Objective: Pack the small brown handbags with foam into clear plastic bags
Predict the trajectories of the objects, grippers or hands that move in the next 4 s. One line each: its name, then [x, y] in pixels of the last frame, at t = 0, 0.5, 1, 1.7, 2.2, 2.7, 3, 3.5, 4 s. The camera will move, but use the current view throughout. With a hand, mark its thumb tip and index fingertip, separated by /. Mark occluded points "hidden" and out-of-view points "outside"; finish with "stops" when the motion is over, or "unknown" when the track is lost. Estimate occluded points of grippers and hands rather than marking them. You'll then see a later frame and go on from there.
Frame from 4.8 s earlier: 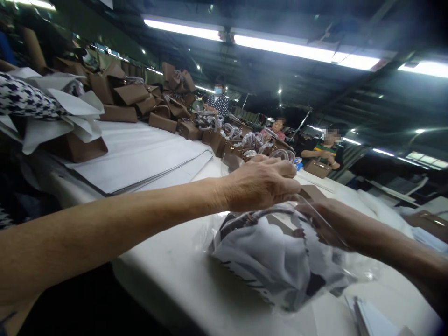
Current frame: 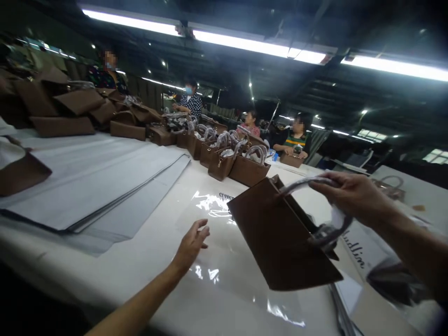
small brown handbag with wrapped handles: [283, 233] [245, 254] [248, 261] [249, 244] [243, 231] [248, 265] [250, 268] [256, 273] [264, 277]
left hand: [206, 226]/[208, 219] [201, 237]/[218, 235] [214, 250]/[219, 245] [196, 245]/[209, 239] [196, 248]/[206, 236] [203, 252]/[203, 235] [202, 244]/[200, 223] [277, 203]/[271, 204] [294, 214]/[281, 216]
right hand: [310, 185]/[312, 185] outside/[232, 323] outside [267, 271]/[291, 246] [273, 227]/[274, 225] [291, 230]/[278, 236] [306, 203]/[274, 215] [283, 200]/[278, 202] [289, 201]/[286, 205]

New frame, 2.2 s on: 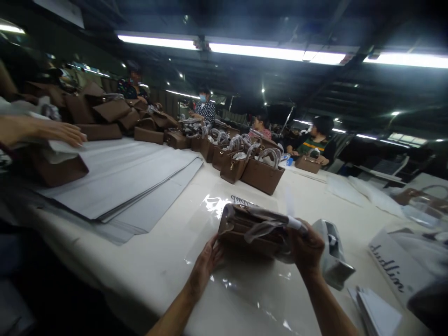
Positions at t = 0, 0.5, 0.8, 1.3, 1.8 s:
small brown handbag with wrapped handles: [255, 233] [261, 268] [264, 271] [271, 276] [279, 279]
left hand: [208, 247]/[217, 236] [215, 252]/[215, 235] [215, 242]/[213, 222] [293, 204]/[287, 205] [312, 216]/[297, 218]
right hand: [288, 231]/[289, 229] [308, 233]/[294, 240] [326, 205]/[289, 217] [299, 201]/[294, 204] [306, 202]/[302, 207]

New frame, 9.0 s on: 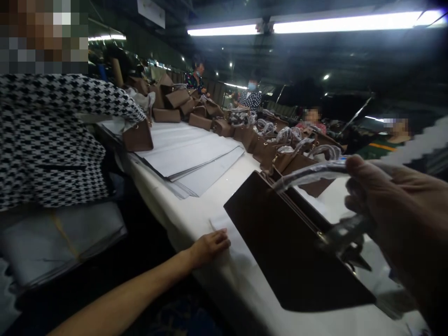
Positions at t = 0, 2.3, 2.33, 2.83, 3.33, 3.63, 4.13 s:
small brown handbag with wrapped handles: [294, 247] [279, 192] [279, 191] [268, 217] [267, 226] stops
white foam sheet: [238, 254] [294, 204] [294, 204] [296, 174] [293, 184] [287, 179] [284, 189]

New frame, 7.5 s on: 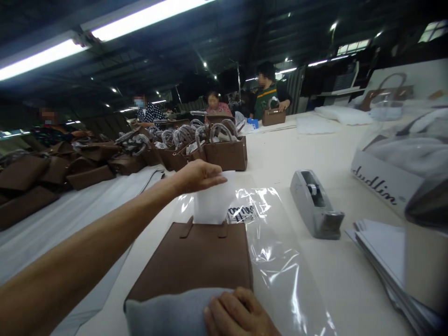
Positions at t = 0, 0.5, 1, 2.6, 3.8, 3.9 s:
small brown handbag with wrapped handles: [196, 271] [186, 274] [187, 267] [168, 280] [176, 276] [178, 275]
white foam sheet: [206, 252] [193, 261] [197, 256] [177, 275] [184, 269] [186, 267]
piece of clear tape: hidden hidden hidden [335, 208] [215, 319] [220, 330]
left hand: [226, 183]/[214, 185] [208, 295]/[213, 282] [207, 315]/[220, 302] [190, 334]/[218, 318] outside/[212, 328] outside/[215, 323]
right hand: [216, 308]/[209, 310] [222, 319]/[221, 286] [232, 287]/[232, 291] [338, 198]/[339, 205] [206, 332]/[228, 308] [209, 335]/[240, 302]

